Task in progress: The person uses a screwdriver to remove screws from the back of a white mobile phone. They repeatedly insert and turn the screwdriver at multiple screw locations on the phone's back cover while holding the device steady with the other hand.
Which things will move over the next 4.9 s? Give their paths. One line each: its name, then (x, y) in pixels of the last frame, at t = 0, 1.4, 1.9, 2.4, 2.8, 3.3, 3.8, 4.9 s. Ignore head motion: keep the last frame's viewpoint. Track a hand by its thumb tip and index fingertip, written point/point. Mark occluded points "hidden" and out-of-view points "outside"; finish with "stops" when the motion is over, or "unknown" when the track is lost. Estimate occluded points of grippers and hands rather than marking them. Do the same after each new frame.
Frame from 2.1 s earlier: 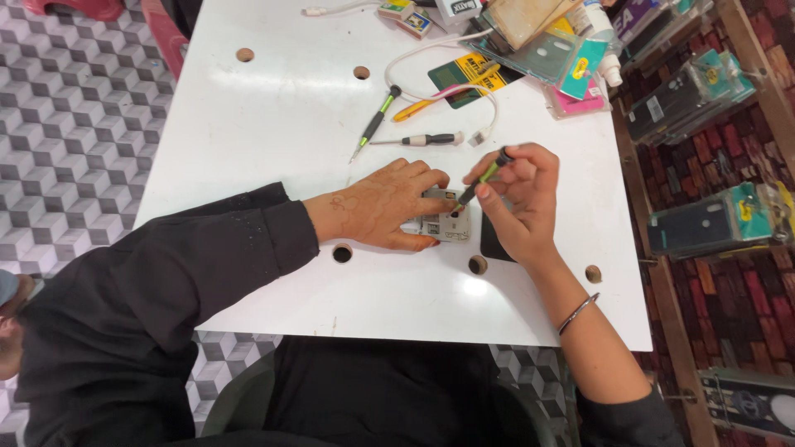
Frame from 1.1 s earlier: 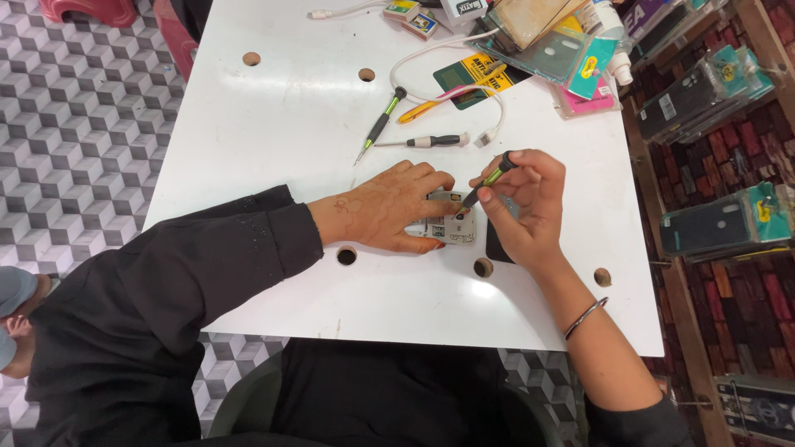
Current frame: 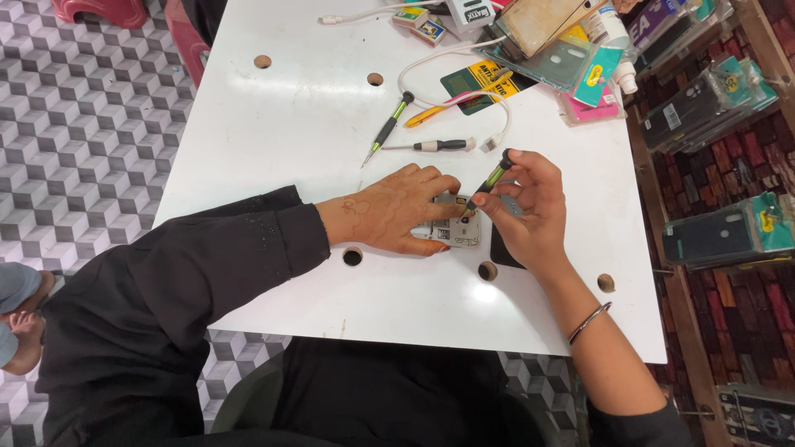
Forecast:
left hand: (440, 252)/(459, 221) (440, 252)/(460, 218) (446, 318)/(459, 287) unknown
right hand: (476, 199)/(512, 155) (478, 199)/(510, 155) (484, 191)/(514, 157) (477, 194)/(508, 162) (477, 192)/(508, 159) (476, 192)/(507, 162) (475, 195)/(503, 159) (491, 184)/(519, 153)

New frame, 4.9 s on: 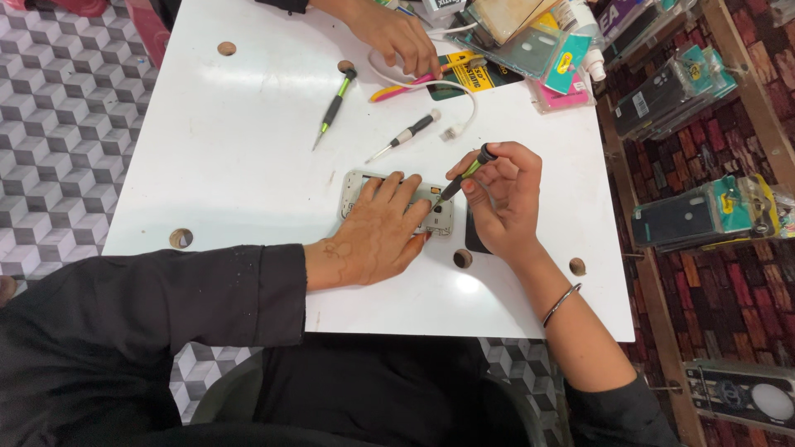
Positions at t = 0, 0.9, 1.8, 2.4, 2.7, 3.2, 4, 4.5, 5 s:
white mobile phone with open back: (397, 204) (399, 211) (399, 211) (399, 211) (407, 213) stops
green and black screwdriver: (333, 108) (187, 107) (284, 56) (393, 105) stops
left hand: (422, 241)/(424, 208) (366, 151)/(336, 115) (260, 57)/(249, 20) (387, 96)/(381, 70) (423, 240)/(422, 201) (422, 254)/(423, 224) stops
right hand: (465, 181)/(491, 150) (466, 181)/(488, 147) (462, 181)/(480, 146) (460, 183)/(482, 148) (463, 187)/(490, 150) (472, 186)/(499, 150) (457, 195)/(484, 154) stops

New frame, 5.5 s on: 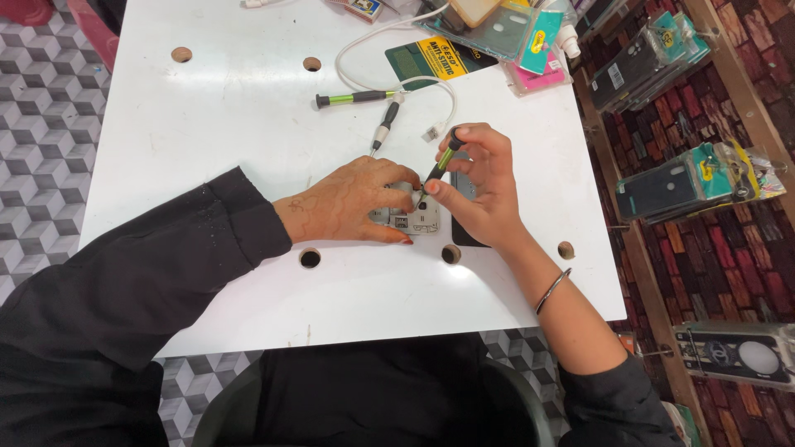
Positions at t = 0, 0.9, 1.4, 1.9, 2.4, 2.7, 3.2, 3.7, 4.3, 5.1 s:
green and black screwdriver: (440, 166) (449, 161) (446, 160) (445, 157) (446, 160) (445, 162) (443, 163) (448, 159) (453, 161) (466, 158)
right hand: (430, 185)/(461, 137) (444, 170)/(469, 119) (447, 168)/(471, 123) (448, 164)/(476, 118) (449, 167)/(474, 124) (442, 169)/(467, 126) (440, 171)/(467, 128) (451, 164)/(472, 129) (454, 166)/(483, 125) (468, 162)/(498, 126)

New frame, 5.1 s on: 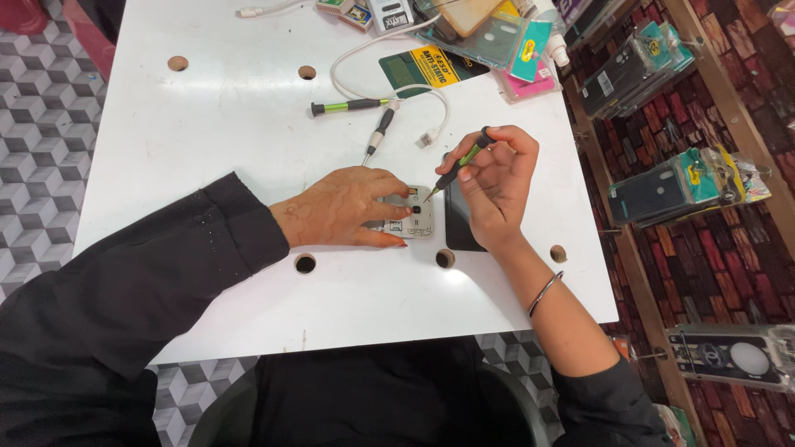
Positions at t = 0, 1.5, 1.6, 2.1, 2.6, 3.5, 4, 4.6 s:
green and black screwdriver: (460, 165) (447, 170) (447, 170) (446, 170) (447, 171) (462, 167) (467, 161) (445, 196)
left hand: (397, 250)/(402, 220) (399, 246)/(394, 211) (399, 246)/(394, 212) (399, 246)/(393, 212) (400, 247)/(394, 212) (400, 247)/(394, 214) (403, 218)/(403, 212) (403, 200)/(403, 198)
right hand: (462, 169)/(490, 134) (439, 175)/(480, 142) (440, 175)/(483, 142) (436, 177)/(477, 143) (437, 178)/(479, 144) (452, 168)/(497, 139) (459, 160)/(502, 140) (414, 205)/(437, 172)

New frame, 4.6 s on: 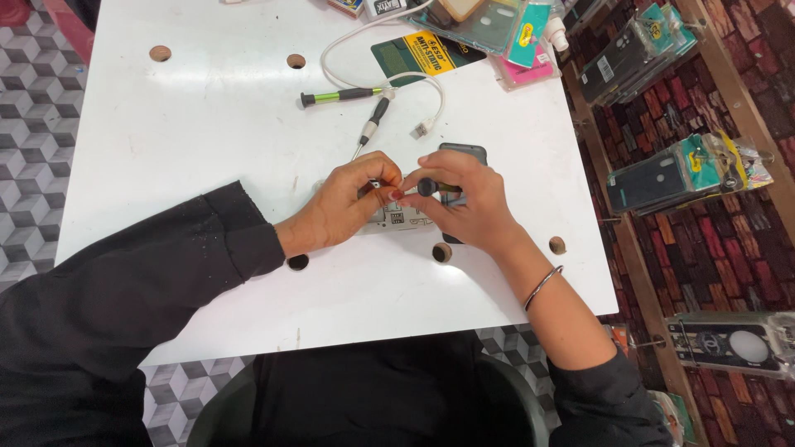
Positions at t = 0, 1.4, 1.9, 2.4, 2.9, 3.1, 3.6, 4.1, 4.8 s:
white mobile phone with open back: (379, 207) (372, 230) (371, 235) (373, 233) (382, 223) (383, 219) (380, 214) stops
green and black screwdriver: (437, 187) (543, 142) (506, 129) (530, 118) (518, 133) (499, 146) (466, 158) (453, 156) (450, 149)
left hand: (394, 193)/(394, 190) (383, 263)/(412, 190) (379, 276)/(408, 183) (397, 240)/(399, 169) (401, 252)/(408, 208) (401, 257)/(414, 225) (400, 250)/(409, 216) stops
right hand: (406, 198)/(427, 163) (548, 110)/(523, 133) (486, 113)/(505, 99) (498, 124)/(597, 100) (485, 137)/(573, 110) (473, 150)/(537, 128) (448, 163)/(491, 125) (437, 162)/(474, 122) (438, 159)/(469, 112)

